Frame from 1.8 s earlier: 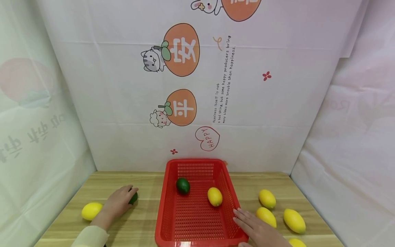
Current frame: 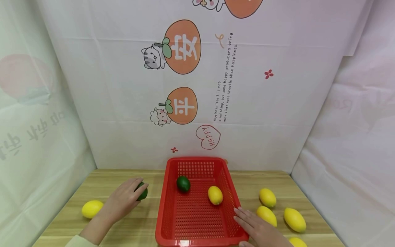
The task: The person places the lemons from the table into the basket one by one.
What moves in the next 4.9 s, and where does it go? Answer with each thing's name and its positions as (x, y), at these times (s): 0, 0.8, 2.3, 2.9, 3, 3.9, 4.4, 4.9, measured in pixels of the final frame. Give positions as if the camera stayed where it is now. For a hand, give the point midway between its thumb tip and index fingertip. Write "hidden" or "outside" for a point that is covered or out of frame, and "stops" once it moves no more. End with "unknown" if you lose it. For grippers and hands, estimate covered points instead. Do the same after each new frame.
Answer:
dark green lemon: (141, 191) (152, 187) (179, 194) (185, 196) (186, 198) (191, 205) (191, 208) (190, 210)
left hand: (148, 194) (161, 189) (189, 197) (195, 201) (196, 202) (201, 209) (201, 212) (200, 215)

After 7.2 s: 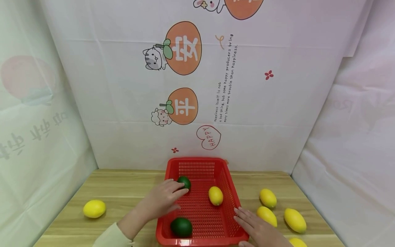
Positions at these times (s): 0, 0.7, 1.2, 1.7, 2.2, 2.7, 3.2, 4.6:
left hand: (188, 200) (171, 188) (157, 187) (145, 191) (132, 191) (118, 195) (112, 199) (107, 210)

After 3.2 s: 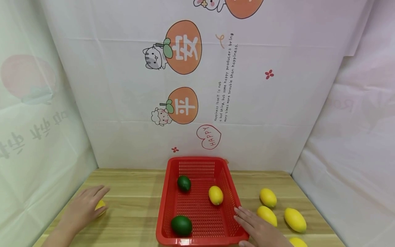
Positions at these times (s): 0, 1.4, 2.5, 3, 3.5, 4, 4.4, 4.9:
yellow lemon: (97, 207) (96, 208) (98, 206) (99, 206) (101, 204) (108, 199) (114, 195) (125, 191)
left hand: (112, 198) (107, 209) (106, 207) (106, 208) (108, 205) (114, 200) (121, 197) (131, 193)

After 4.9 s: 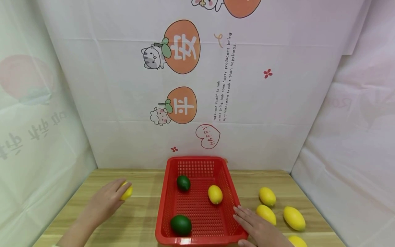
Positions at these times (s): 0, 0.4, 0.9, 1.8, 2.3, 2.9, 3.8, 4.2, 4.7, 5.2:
yellow lemon: (125, 191) (132, 188) (142, 186) (163, 184) (172, 186) (179, 190) (186, 194) (189, 195) (190, 197) (189, 200)
left hand: (131, 193) (138, 191) (147, 189) (168, 187) (176, 188) (184, 193) (194, 195) (195, 197) (197, 199) (196, 202)

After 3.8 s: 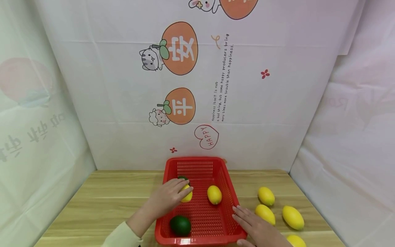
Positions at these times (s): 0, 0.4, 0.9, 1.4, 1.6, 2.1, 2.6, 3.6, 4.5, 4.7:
yellow lemon: (185, 193) (187, 195) (189, 197) (188, 199) (190, 203) (179, 193) stops
left hand: (193, 195) (195, 198) (196, 199) (195, 202) (195, 201) (196, 200) (194, 201) (182, 200) (169, 213) (169, 214)

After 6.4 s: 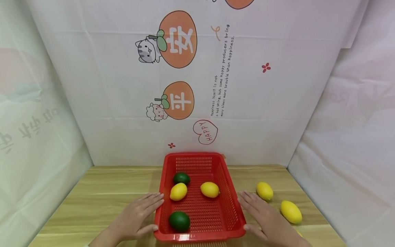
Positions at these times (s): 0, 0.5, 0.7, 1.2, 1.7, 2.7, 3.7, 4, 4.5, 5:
yellow lemon: (293, 240) (293, 240) (293, 240) (293, 240) (293, 240) (293, 240) (287, 239) (287, 239) (286, 237) (283, 223)
right hand: (243, 213) (252, 206) (258, 205) (268, 209) (281, 220) (286, 238) (284, 241) (283, 241) (283, 239) (283, 223)

